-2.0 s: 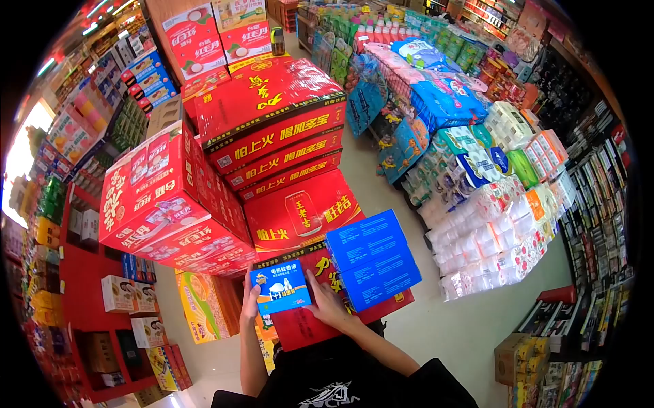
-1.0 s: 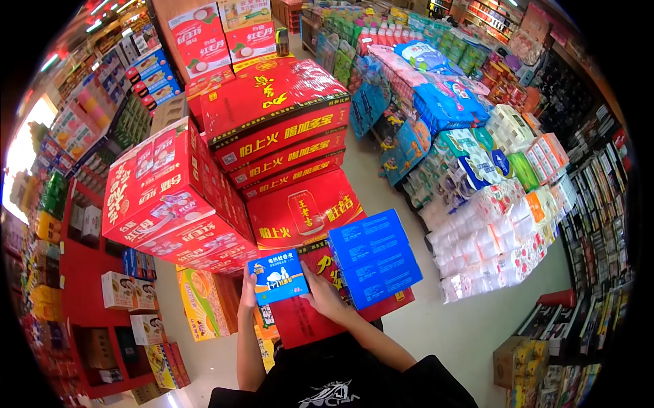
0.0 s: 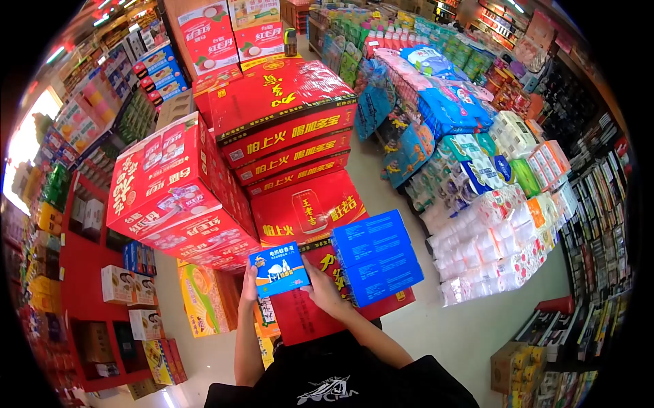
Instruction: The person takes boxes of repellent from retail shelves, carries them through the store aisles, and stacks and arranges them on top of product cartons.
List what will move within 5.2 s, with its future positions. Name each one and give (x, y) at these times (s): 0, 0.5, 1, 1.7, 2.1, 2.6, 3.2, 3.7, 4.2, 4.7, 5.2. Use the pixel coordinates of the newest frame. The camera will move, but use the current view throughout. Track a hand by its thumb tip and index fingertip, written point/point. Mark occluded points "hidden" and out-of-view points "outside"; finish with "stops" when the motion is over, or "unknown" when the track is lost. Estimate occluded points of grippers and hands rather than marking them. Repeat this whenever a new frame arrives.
left hand: (253, 264)/(261, 255) (254, 263)/(263, 255) (253, 263)/(262, 255) (248, 277)/(256, 263) (267, 282)/(266, 272) (266, 283)/(267, 273) (260, 282)/(262, 274) (343, 371)/(343, 367) (370, 381)/(378, 373) (405, 389)/(403, 386) (430, 389)/(426, 384)
right hand: (303, 287)/(305, 256) (305, 287)/(307, 256) (305, 287)/(307, 257) (304, 289)/(314, 258) (305, 292)/(315, 259) (304, 299)/(314, 262) (342, 359)/(334, 351) (360, 376)/(359, 371) (384, 376)/(391, 364) (438, 390)/(445, 373) (450, 407)/(455, 392)

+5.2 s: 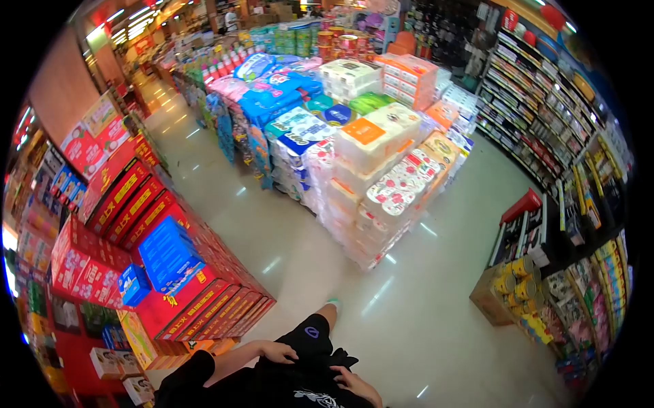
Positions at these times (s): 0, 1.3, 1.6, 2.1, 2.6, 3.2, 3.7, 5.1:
left hand: (291, 367)/(295, 362) (471, 317)/(470, 315) (498, 321)/(496, 319) (525, 348)/(524, 347) (522, 355)/(523, 357) (539, 343)/(534, 343) (554, 388)/(554, 389) unknown
right hand: (334, 386)/(331, 367) (470, 346)/(470, 349) (502, 348)/(501, 351) (519, 369)/(518, 373) (535, 368)/(536, 372) (544, 374)/(539, 379) (542, 402)/(531, 407) unknown

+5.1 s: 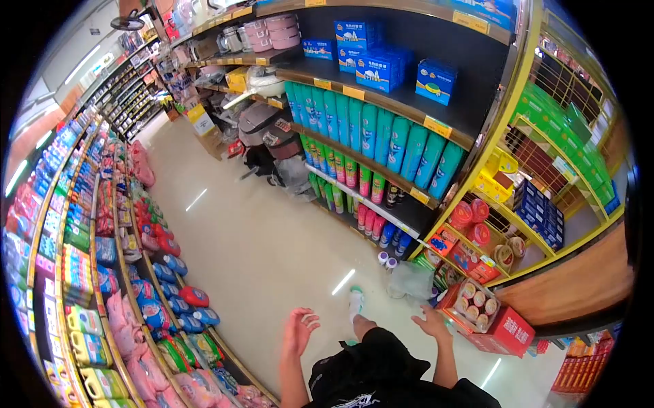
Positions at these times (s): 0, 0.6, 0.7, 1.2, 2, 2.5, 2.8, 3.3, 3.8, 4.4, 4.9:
blue mosquito repellent box: (377, 70) (377, 70) (377, 70) (377, 70) (362, 165) (380, 229) (395, 299) (409, 336) (451, 376) (493, 405) outside
left hand: (300, 319)/(310, 312) (320, 189)/(319, 179) (325, 154)/(324, 144) (362, 77)/(353, 66) (344, 139)/(382, 140) (369, 200)/(410, 201) (394, 274)/(429, 276) (420, 312)/(440, 315) (476, 353)/(468, 360) (490, 375)/(500, 382) outside
right hand: (412, 320)/(423, 306) (378, 161)/(381, 147) (371, 146)/(375, 130) (375, 82)/(401, 76) (334, 177)/(364, 194) (344, 236)/(369, 274) (366, 303)/(381, 340) (372, 343)/(387, 378) (417, 375)/outside outside outside

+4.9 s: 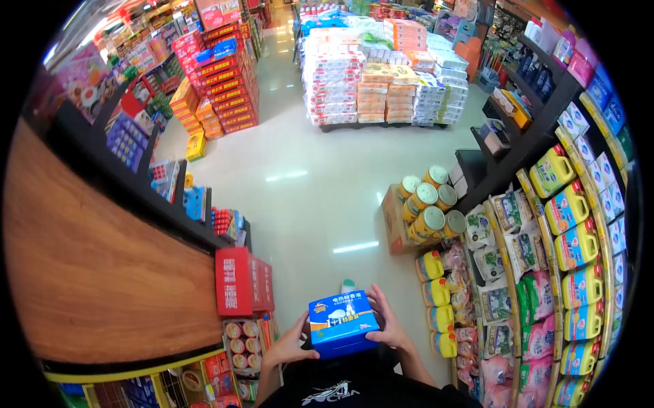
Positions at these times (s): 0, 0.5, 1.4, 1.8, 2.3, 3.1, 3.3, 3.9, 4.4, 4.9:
blue mosquito repellent box: (343, 323) (366, 242) (293, 147) (286, 134) (304, 94) (290, 74) (273, 70) (248, 74) (249, 62) (248, 57)
left hand: (321, 357)/(307, 309) (357, 269)/(330, 230) (282, 167)/(272, 148) (280, 147)/(271, 136) (299, 101)/(287, 99) (285, 77)/(275, 78) (267, 77)/(260, 76) (241, 81)/(236, 82) (241, 66)/(237, 69) (241, 61)/(238, 64)
right hand: (366, 338)/(374, 286) (386, 249)/(391, 224) (300, 156)/(322, 140) (293, 142)/(314, 129) (311, 98)/(325, 91) (296, 77)/(308, 74) (279, 71)/(292, 68) (252, 73)/(264, 71) (252, 61)/(262, 61) (252, 55)/(261, 56)

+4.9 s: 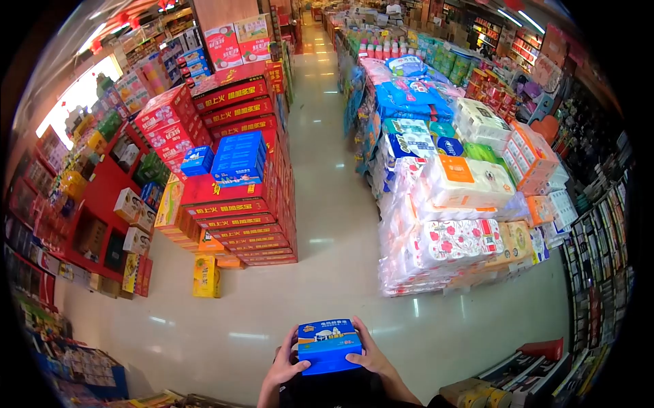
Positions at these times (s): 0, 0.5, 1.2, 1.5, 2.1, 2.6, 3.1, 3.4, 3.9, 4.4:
blue mosquito repellent box: (329, 346) (299, 325) (256, 308) (231, 303) (180, 293) (171, 261) (165, 177) (176, 147) (190, 153) (193, 163)
left hand: (312, 364)/(294, 327) (276, 340)/(272, 302) (235, 330)/(236, 287) (214, 328)/(213, 283) (171, 316)/(169, 276) (157, 283)/(164, 255) (149, 186)/(157, 177) (164, 154)/(173, 148) (176, 160)/(183, 158) (190, 175)/(186, 167)
right hand: (345, 358)/(355, 318) (310, 341)/(332, 302) (263, 330)/(295, 284) (239, 326)/(267, 277) (186, 314)/(202, 269) (177, 286)/(196, 239) (166, 199)/(182, 160) (168, 162)/(188, 130) (185, 156)/(202, 141) unknown

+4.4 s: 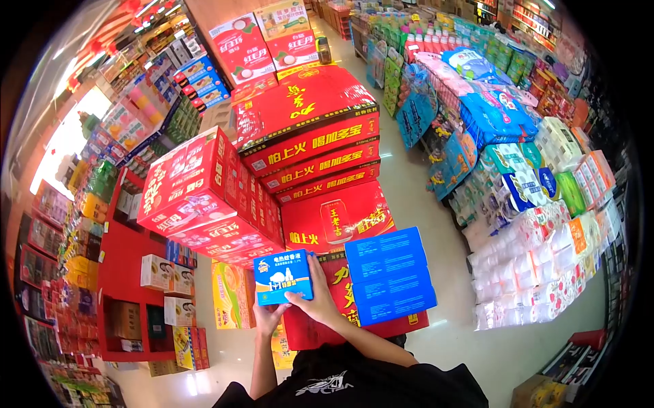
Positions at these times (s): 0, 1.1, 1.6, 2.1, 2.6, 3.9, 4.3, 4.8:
blue mosquito repellent box: hidden hidden hidden hidden (288, 272) (294, 291) stops
blue mosquito repellent box: (283, 277) (286, 273) (288, 271) (285, 276) (289, 305) (300, 320) stops
left hand: (290, 303)/(273, 285) (292, 299)/(277, 289) (267, 295)/(271, 282) (265, 294)/(272, 281) (280, 330)/(270, 296) (295, 344)/(278, 313) (287, 333)/(283, 317) (283, 333)/(287, 321)

